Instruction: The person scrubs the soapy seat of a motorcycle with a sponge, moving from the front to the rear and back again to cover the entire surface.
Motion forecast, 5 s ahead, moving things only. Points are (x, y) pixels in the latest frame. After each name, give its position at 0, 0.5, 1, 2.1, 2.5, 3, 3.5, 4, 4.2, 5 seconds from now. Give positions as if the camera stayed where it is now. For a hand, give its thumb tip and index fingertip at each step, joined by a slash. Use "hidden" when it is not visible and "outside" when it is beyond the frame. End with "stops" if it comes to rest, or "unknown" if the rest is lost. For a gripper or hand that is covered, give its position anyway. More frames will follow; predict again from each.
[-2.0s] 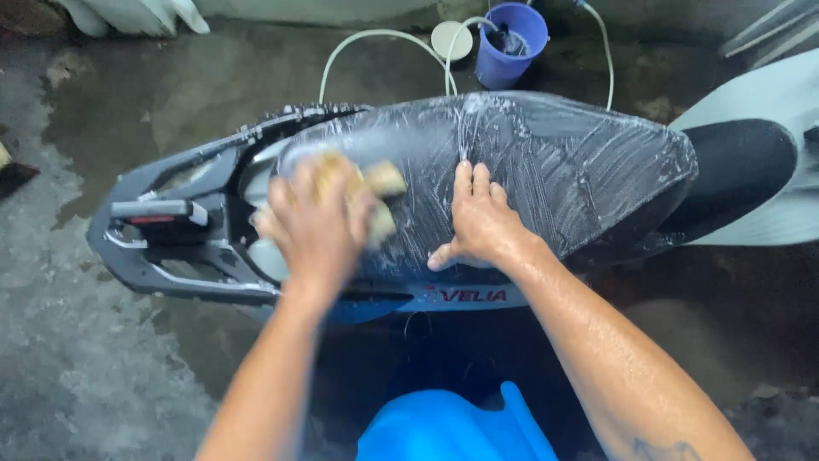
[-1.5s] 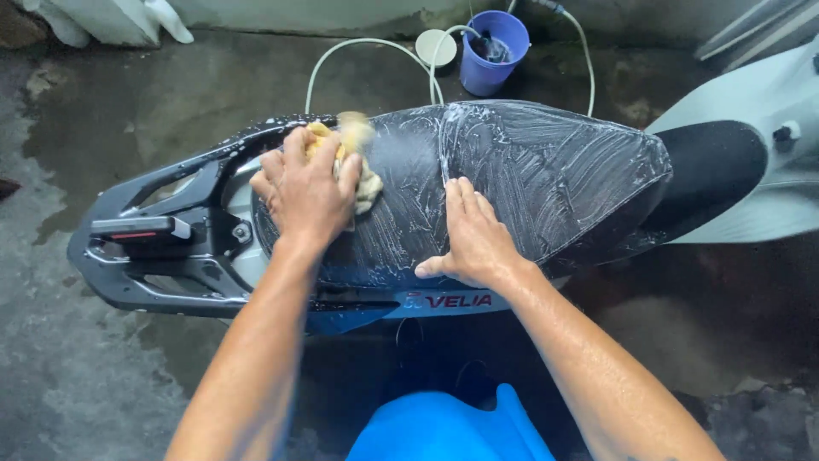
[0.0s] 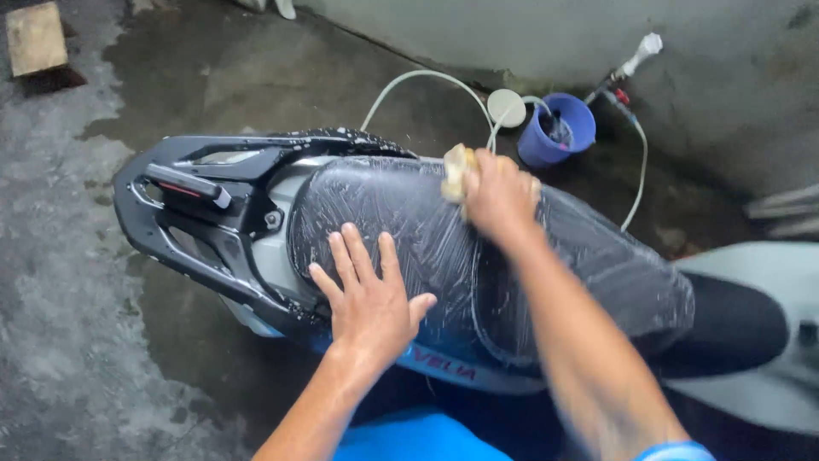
yellow wash sponge cloth: (466, 177) (512, 203) (541, 187) (642, 240) (662, 268) (705, 294) (655, 289) (649, 270) (667, 274) (598, 364)
left hand: (429, 304)/(383, 238) (512, 317)/(443, 240) (499, 327)/(439, 241) (499, 327)/(439, 237) (506, 327)/(440, 236) (505, 327)/(443, 234) (570, 308)/(587, 279) (587, 344)/(605, 287) (594, 328)/(613, 286) (582, 338)/(611, 286)
right hand: (467, 175)/(473, 156) (500, 213)/(514, 184) (552, 179)/(548, 173) (657, 246)/(645, 235) (673, 271)/(665, 253) (712, 281)/(692, 275) (635, 303)/(655, 271) (666, 270)/(668, 253) (684, 268)/(679, 255) (601, 358)/(590, 351)

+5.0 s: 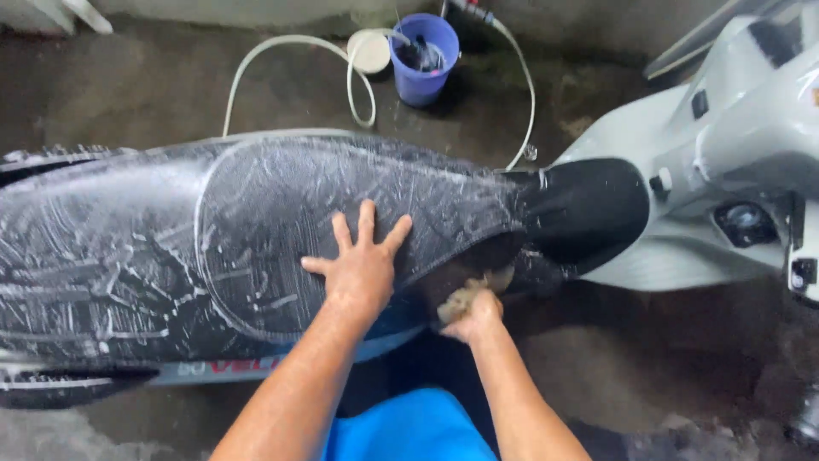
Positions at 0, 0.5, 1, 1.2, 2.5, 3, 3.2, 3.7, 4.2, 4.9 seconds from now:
yellow wash sponge cloth: (471, 296) (402, 321) (458, 300) (478, 290) (460, 176) (474, 167) (441, 185) (437, 154) (382, 173) (366, 174)
left hand: (381, 291)/(403, 224) (371, 273)/(409, 220) (365, 285)/(409, 220) (380, 289)/(404, 223) (378, 268)/(408, 223) (377, 267)/(407, 222) (380, 269)/(407, 222) (383, 264)/(406, 223) (387, 262)/(404, 227) (381, 265)/(404, 231)
right hand: (471, 289)/(463, 285) (388, 309)/(364, 297) (482, 276)/(466, 285) (507, 250)/(486, 263) (447, 166)/(448, 159) (470, 165)/(467, 161) (427, 179)/(427, 163) (432, 146)/(432, 143) (376, 165)/(388, 162) (353, 153)/(348, 152)

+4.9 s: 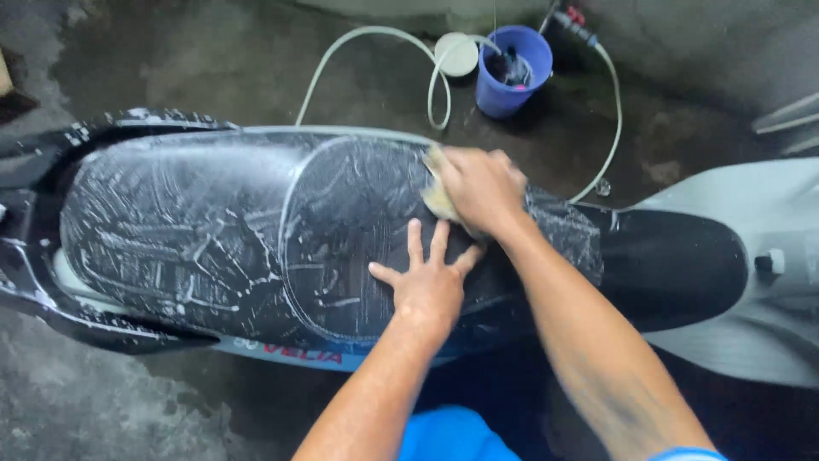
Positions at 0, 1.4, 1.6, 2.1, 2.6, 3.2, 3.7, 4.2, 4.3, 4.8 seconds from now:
yellow wash sponge cloth: (447, 187) (592, 289) (571, 296) (550, 213) (469, 169) (597, 261) (559, 324) (506, 321) (519, 306) (528, 254)
left hand: (447, 285)/(475, 253) (446, 299)/(419, 223) (446, 296)/(419, 222) (449, 296)/(419, 222) (444, 299)/(419, 222) (446, 297)/(418, 221) (449, 299)/(418, 221) (448, 297)/(415, 220) (448, 295)/(417, 218) (444, 301)/(416, 221)
right hand: (440, 164)/(433, 161) (614, 270)/(602, 272) (612, 268)/(605, 269) (547, 193)/(540, 184) (463, 154)/(461, 142) (603, 252)/(608, 247) (579, 279)/(584, 284) (560, 278)/(562, 283) (550, 298)/(553, 303) (509, 259)/(502, 245)

